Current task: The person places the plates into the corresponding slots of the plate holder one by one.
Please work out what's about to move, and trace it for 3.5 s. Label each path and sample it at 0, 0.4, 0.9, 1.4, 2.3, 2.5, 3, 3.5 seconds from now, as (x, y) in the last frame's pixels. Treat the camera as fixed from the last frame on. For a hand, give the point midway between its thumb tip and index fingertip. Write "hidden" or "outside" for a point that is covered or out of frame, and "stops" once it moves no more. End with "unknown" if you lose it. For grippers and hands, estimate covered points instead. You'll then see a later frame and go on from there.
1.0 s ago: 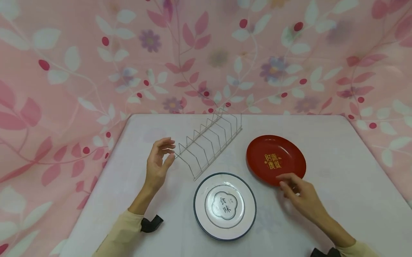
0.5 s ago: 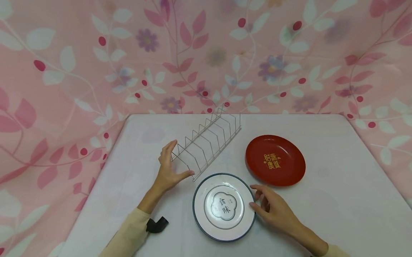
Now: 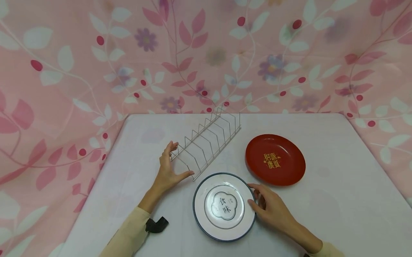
white plate with blue rim and flower outline: (224, 206) (229, 204) (234, 202) (236, 192) (241, 171) (240, 168) (239, 142) (226, 124)
right hand: (247, 197) (251, 191) (253, 184) (257, 176) (259, 155) (259, 152) (258, 126) (242, 105)

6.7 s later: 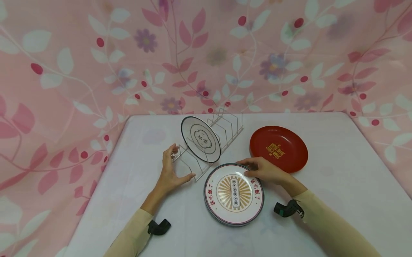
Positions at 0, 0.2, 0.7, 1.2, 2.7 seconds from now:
white plate with gold sunburst: (234, 193) (235, 193) (239, 185) (245, 183) (245, 114)
right hand: (239, 171) (240, 171) (247, 162) (252, 159) (260, 91)

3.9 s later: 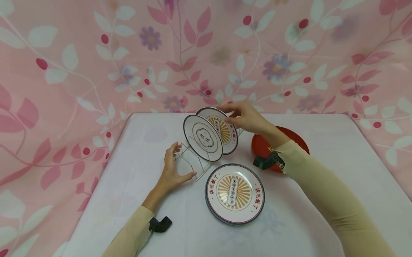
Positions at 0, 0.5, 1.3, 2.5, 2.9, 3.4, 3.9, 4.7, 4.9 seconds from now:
white plate with gold sunburst: (235, 193) (235, 193) (235, 193) (235, 193) (236, 193) (242, 188) (245, 186) (255, 165) (256, 155)
right hand: (219, 114) (216, 118) (237, 136) (253, 182) (253, 182) (260, 175) (264, 172) (276, 152) (278, 141)

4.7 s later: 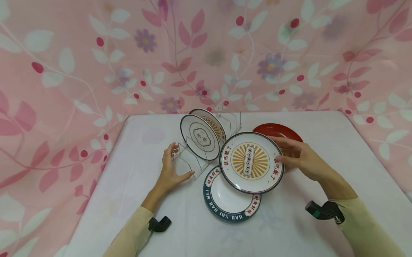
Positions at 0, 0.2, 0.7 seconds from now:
white plate with gold sunburst: (251, 162) (252, 152) (244, 108)
right hand: (272, 149) (273, 138) (266, 91)

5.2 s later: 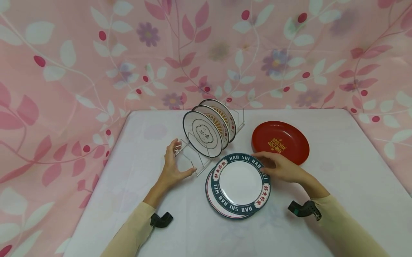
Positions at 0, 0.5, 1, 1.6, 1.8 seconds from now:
plate with dark green lettered rim: (241, 183) (245, 181) (248, 169) (254, 158) (255, 148)
right hand: (254, 165) (259, 162) (267, 152) (274, 141) (278, 132)

